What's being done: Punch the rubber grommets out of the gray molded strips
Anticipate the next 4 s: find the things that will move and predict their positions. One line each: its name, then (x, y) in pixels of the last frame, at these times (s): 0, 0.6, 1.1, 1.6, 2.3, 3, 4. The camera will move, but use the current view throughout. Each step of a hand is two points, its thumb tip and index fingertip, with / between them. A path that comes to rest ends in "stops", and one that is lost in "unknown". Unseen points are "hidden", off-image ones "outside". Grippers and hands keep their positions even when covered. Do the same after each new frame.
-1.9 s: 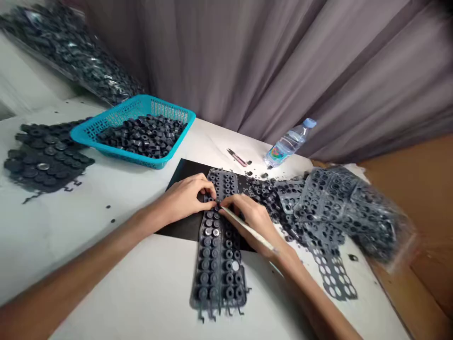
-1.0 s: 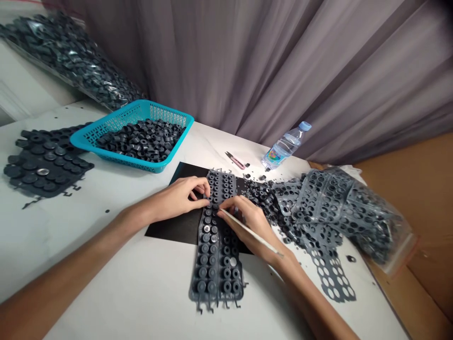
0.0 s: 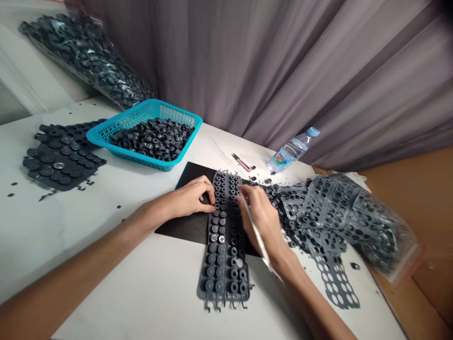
gray molded grommet strip: (226, 230) (227, 231) (226, 230) (226, 221) stops
long white-handled tool: (256, 230) (257, 235) (261, 229) (258, 234) (250, 242) (250, 235) (274, 214)
left hand: (217, 207)/(214, 204) (221, 207)/(221, 204) (221, 209)/(219, 204) (220, 198)/(219, 197) (219, 209)/(218, 204) (214, 207)/(211, 205) (218, 207)/(214, 202)
right hand: (239, 198)/(237, 189) (231, 217)/(229, 215) (246, 199)/(244, 192) (233, 212)/(232, 211) (227, 211)/(224, 207) (223, 215)/(222, 212) (263, 193)/(263, 190)

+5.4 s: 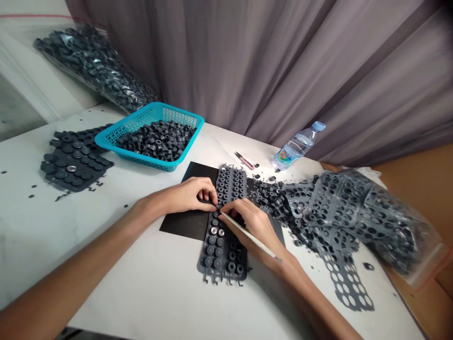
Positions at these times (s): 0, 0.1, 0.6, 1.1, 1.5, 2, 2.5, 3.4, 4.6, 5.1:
gray molded grommet strip: (228, 219) (227, 219) (227, 219) (229, 219) (228, 219) (229, 219) (228, 219) (229, 219) (229, 214) (229, 209)
long white-handled tool: (250, 236) (251, 237) (250, 240) (266, 235) (257, 237) (262, 236) (260, 237) (262, 240) (291, 211) (262, 231)
right hand: (224, 216)/(223, 214) (224, 215)/(223, 215) (232, 206)/(230, 201) (236, 215)/(234, 213) (232, 218)/(230, 213) (235, 216)/(235, 215) (231, 218)/(232, 218) (234, 219)/(232, 217) (273, 191)/(274, 189) (233, 216)/(232, 212)

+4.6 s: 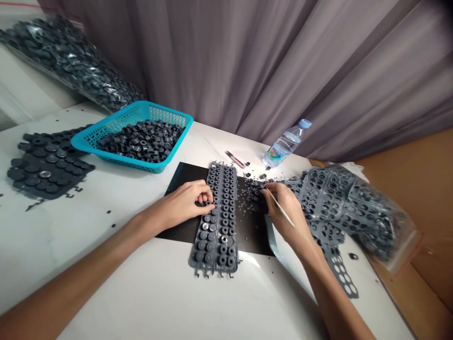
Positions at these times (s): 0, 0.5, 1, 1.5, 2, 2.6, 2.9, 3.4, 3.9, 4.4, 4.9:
long white-handled tool: (280, 208) (252, 230) (247, 235) (248, 233) (246, 243) (249, 236) (247, 236) (244, 242) (259, 226) (248, 235) (250, 236)
right hand: (263, 189)/(264, 187) (222, 216)/(222, 213) (221, 216)/(217, 210) (222, 216)/(221, 215) (227, 205)/(224, 199) (221, 217)/(222, 214) (220, 217)/(220, 214) (218, 211)/(218, 207) (232, 207)/(231, 202) (221, 216)/(221, 212) (221, 216)/(222, 212)

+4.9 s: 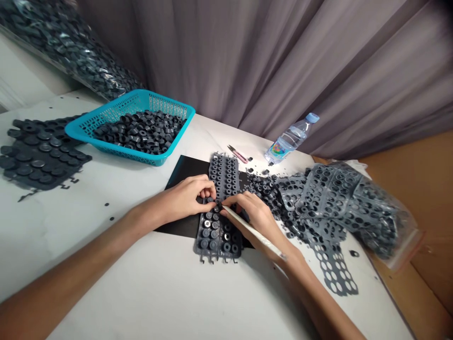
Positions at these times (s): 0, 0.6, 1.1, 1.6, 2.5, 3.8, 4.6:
right hand: (223, 211)/(224, 207) (222, 213)/(224, 208) (221, 214)/(223, 209) (221, 214)/(223, 209) (221, 213)/(223, 209) (221, 214)/(223, 210) (235, 196)/(235, 189)

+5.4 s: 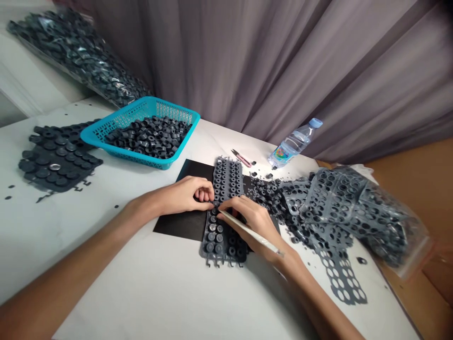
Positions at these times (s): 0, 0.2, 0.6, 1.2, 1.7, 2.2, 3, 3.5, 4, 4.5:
long white-handled tool: (251, 231) (249, 231) (252, 232) (253, 240) (250, 242) (265, 233) (261, 246) (256, 251) (284, 219) (263, 244)
left hand: (214, 206)/(212, 201) (215, 206)/(212, 203) (215, 207)/(212, 203) (210, 214)/(210, 209) (211, 214)/(210, 209) (213, 215)/(210, 210) (217, 215)/(218, 209) stops
right hand: (221, 216)/(221, 213) (222, 213)/(221, 212) (231, 199)/(230, 193) (223, 217)/(221, 215) (218, 223)/(218, 218) (244, 199)/(245, 191) (226, 225)/(230, 222) (223, 222)/(223, 214) (260, 196)/(258, 190) (228, 224)/(230, 220)

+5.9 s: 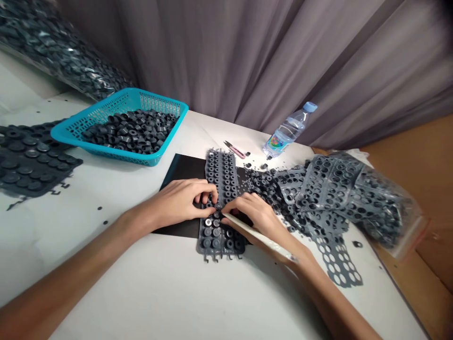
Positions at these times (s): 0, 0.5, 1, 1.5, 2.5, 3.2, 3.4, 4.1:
long white-handled tool: (259, 235) (258, 234) (254, 243) (275, 224) (259, 240) (253, 245) (276, 217) (263, 233)
right hand: (223, 220)/(225, 214) (222, 219)/(224, 215) (219, 215)/(219, 208) (240, 204)/(236, 199) (224, 217)/(225, 214) (224, 210)/(221, 200) (255, 187)/(255, 181) (229, 215)/(227, 211)

